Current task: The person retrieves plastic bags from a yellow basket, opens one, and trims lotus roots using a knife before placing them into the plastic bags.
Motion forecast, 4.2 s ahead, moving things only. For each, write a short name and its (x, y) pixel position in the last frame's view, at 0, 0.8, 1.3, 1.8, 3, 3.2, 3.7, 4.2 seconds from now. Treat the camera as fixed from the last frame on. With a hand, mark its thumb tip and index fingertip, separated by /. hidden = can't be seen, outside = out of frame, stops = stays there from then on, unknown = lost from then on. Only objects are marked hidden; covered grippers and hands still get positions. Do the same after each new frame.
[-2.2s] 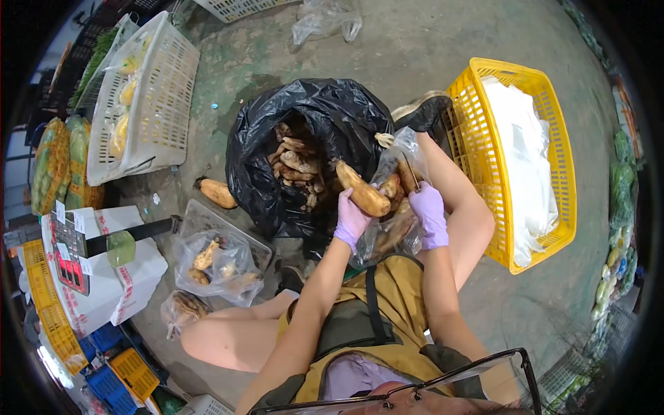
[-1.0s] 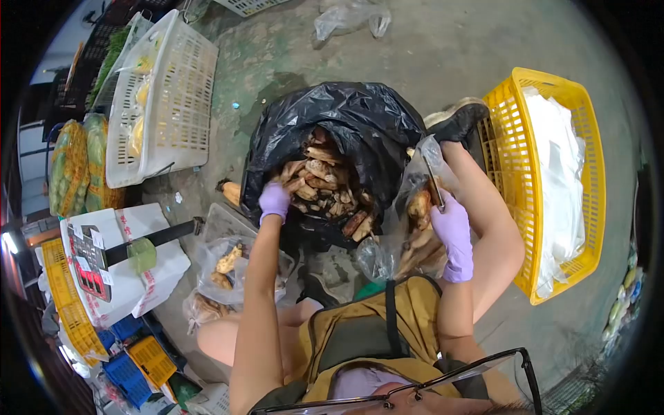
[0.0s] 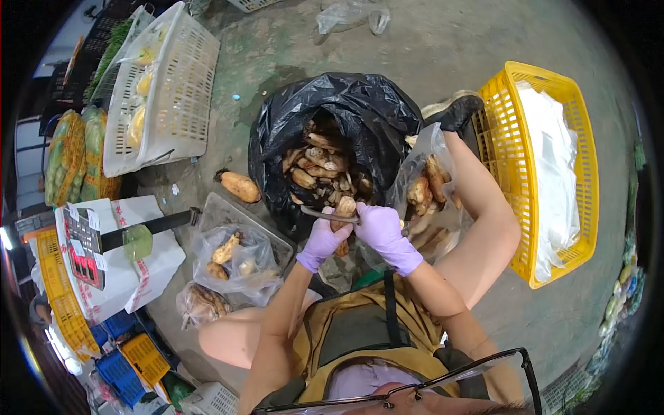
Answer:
curved knife: (332, 217) (351, 194) (330, 231) (338, 226) (357, 190) (358, 183) (334, 204) (349, 191)
brown lotus root: (343, 215) (317, 233) (321, 227) (327, 235) hidden hidden hidden hidden
short lotus root: hidden hidden hidden hidden hidden hidden (339, 208) (312, 219)
left hand: (351, 226)/(344, 212) (327, 236)/(316, 226) (298, 220)/(309, 215) (302, 232)/(308, 232) (309, 176)/(296, 171) (314, 176)/(302, 171) (343, 221)/(344, 200) (302, 203)/(315, 202)
right hand: (358, 220)/(362, 215) (355, 212)/(357, 215) (346, 228)/(347, 220) (351, 226)/(351, 219) (356, 212)/(359, 214) (355, 201)/(358, 203) stops

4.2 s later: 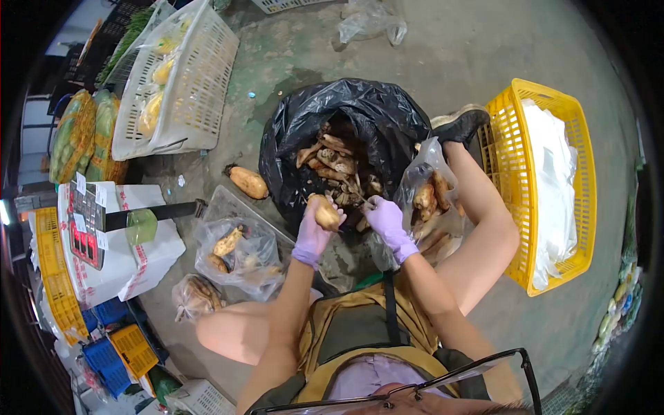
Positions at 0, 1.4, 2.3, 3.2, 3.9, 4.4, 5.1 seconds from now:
curved knife: (360, 191) (366, 192) (340, 196) (345, 207) (351, 221) (368, 198) (370, 180)
short lotus root: (325, 213) (225, 243) hidden hidden hidden hidden hidden
small lotus root: hidden hidden (340, 206) (317, 210) (329, 231) (223, 231) (221, 222)
left hand: (315, 198)/(327, 198) (252, 217)/(242, 211) (346, 213)/(340, 194) (300, 199)/(312, 200) (314, 222)/(324, 222) (221, 224)/(212, 229) (336, 170)/(336, 151)
right hand: (367, 204)/(370, 201) (368, 200)/(374, 198) (358, 202)/(360, 199) (357, 213)/(358, 205) (357, 225)/(357, 218) (370, 217)/(375, 215) (367, 197)/(369, 199)

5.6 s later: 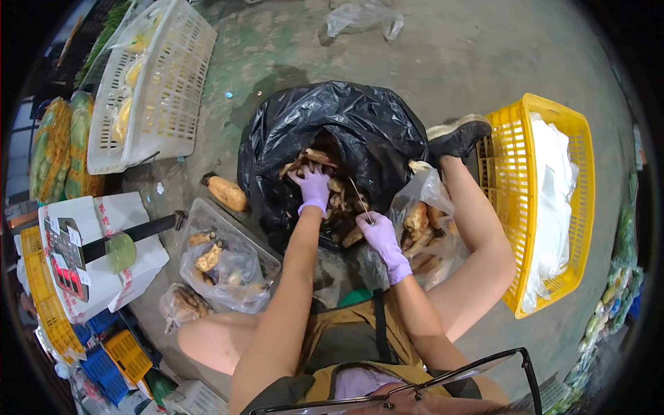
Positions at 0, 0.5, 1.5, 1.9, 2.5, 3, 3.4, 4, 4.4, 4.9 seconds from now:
curved knife: (361, 200) (333, 228) (336, 244) (315, 263) (360, 218) (350, 217) (353, 212) (406, 194) (353, 205) (317, 271)
tan lotus root: hidden (334, 227) (303, 244) (320, 242) (304, 250) (201, 275) (213, 282) stops
plump lotus root: hidden hidden hidden hidden hidden hidden hidden (354, 223) (331, 234) (317, 261)
left hand: (325, 185)/(323, 170) (342, 248)/(335, 218) (286, 230)/(299, 227) (294, 235)/(313, 229) (286, 239)/(295, 237) (200, 268)/(197, 273) (284, 229)/(278, 220) (357, 224)/(357, 210) (333, 262)/(331, 246) (323, 273)/(312, 252)
right hand: (358, 217)/(361, 217) (357, 234)/(361, 230) (342, 254)/(343, 248) (337, 258)/(339, 243) (370, 229)/(372, 225) (355, 235)/(359, 230) (356, 234)/(360, 221) (397, 201)/(412, 190) (353, 234)/(348, 218) (343, 271)/(339, 254)

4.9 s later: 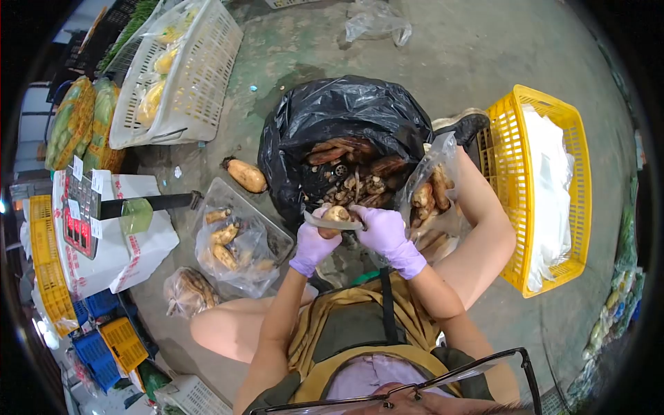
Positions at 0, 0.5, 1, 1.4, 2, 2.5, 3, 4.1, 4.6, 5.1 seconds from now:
curved knife: (334, 224) (368, 192) (337, 223) (353, 191) (335, 213) (370, 194) (362, 191) (220, 240) (212, 222) (344, 162)
clear plastic bag of lotus roots: (237, 247) (237, 247) (237, 247) (237, 247) (237, 247) (237, 247) (237, 247) (203, 249) (192, 248) (213, 234)
plump lotus root: (333, 220) (330, 221) (338, 222) (348, 229) (330, 226) (326, 223) (231, 249) hidden hidden hidden
left hand: (339, 232)/(329, 211) (335, 229)/(325, 209) (345, 231)/(334, 213) (349, 233)/(333, 202) (338, 241)/(334, 221) (337, 235)/(333, 219) (229, 234)/(221, 235) (175, 240)/(166, 236) (164, 273)/(152, 278) (168, 268)/(147, 270)
right hand: (359, 225)/(355, 209) (375, 200)/(374, 196) (355, 220)/(354, 211) (348, 213)/(339, 223) (354, 219)/(354, 210) (375, 208)/(380, 204) (366, 207)/(372, 204) (217, 256)/(220, 258) (213, 235)/(211, 234) (349, 175)/(348, 165)

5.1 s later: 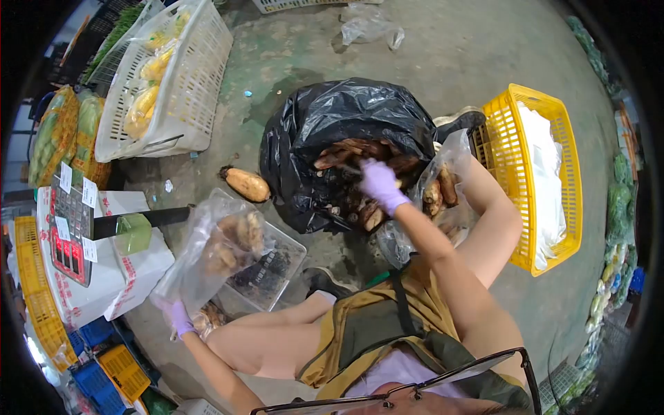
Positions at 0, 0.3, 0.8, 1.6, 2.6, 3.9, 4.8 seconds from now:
curved knife: (359, 163) hidden hidden (402, 213) hidden (390, 175) (401, 182)
long pale lotus root: hidden hidden (373, 227) (389, 226) (356, 235) hidden hidden
left hand: (173, 290)/(148, 294) (170, 294)/(152, 300) (364, 240)/(368, 225) (400, 245)/(393, 221) (338, 225)/(353, 223) (310, 207)/(306, 197) (380, 218)/(376, 210)
right hand: (365, 176)/(363, 166) (400, 173)/(397, 162) (385, 248)/(367, 247) (403, 214)/(400, 209) (398, 212)/(400, 211) (400, 192)/(404, 184) (409, 191)/(408, 184)

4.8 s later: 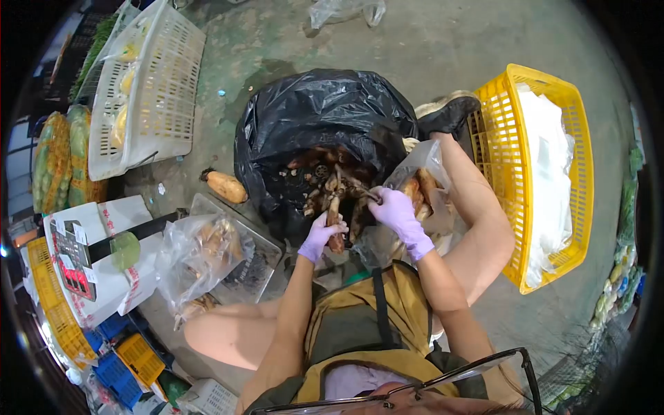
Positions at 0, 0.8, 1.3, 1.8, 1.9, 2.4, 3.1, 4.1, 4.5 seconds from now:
curved knife: (362, 191) (350, 221) (357, 204) (322, 219) (321, 221) (330, 216) (371, 210) (375, 210) (373, 196)
slender dark lotus root: (334, 225) (342, 236) (321, 223) (317, 218) (320, 220) (321, 220) (301, 231) hidden hidden
left hand: (344, 228)/(341, 218) (344, 249)/(340, 244) (327, 223)/(325, 219) (296, 211)/(307, 208) (298, 213)/(310, 208) (301, 215)/(310, 213) (278, 225)/(288, 228) (345, 222)/(340, 209) (366, 226)/(352, 215)
right hand: (370, 202)/(372, 193) (360, 225)/(357, 221) (368, 218)/(370, 215) (344, 225)/(347, 217) (344, 225)/(348, 220) (348, 218)/(352, 213) (364, 222)/(368, 216) (382, 219)/(386, 213) (377, 209)/(384, 202)

